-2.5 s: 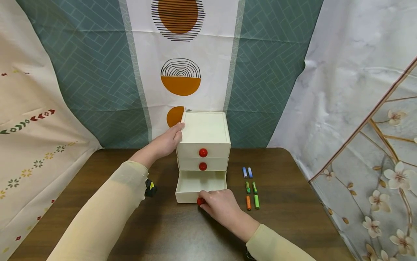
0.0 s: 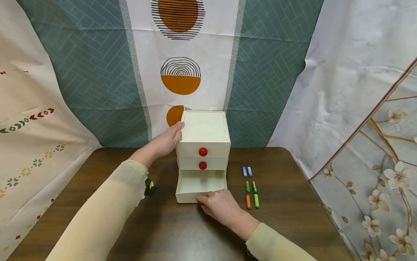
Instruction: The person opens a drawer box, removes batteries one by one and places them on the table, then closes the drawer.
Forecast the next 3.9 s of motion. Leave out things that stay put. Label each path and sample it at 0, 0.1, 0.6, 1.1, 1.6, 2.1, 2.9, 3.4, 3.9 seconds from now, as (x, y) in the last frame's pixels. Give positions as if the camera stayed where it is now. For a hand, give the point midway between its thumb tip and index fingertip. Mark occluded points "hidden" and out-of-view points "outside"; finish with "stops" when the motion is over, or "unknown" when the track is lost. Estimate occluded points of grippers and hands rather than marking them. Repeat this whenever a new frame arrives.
white plastic drawer with red knob: (202, 186) (202, 185) (202, 186) (202, 187) (201, 186) (204, 187) (203, 178) (203, 174) (203, 174)
right hand: (198, 202) (198, 201) (199, 203) (200, 203) (199, 204) (199, 206) (198, 188) (198, 180) (198, 180)

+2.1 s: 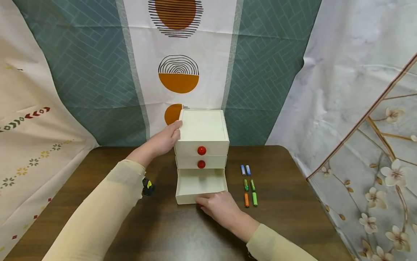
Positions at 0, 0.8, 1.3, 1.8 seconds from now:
white plastic drawer with red knob: (202, 186) (201, 177) (201, 173) (202, 173)
right hand: (198, 205) (197, 187) (196, 179) (197, 178)

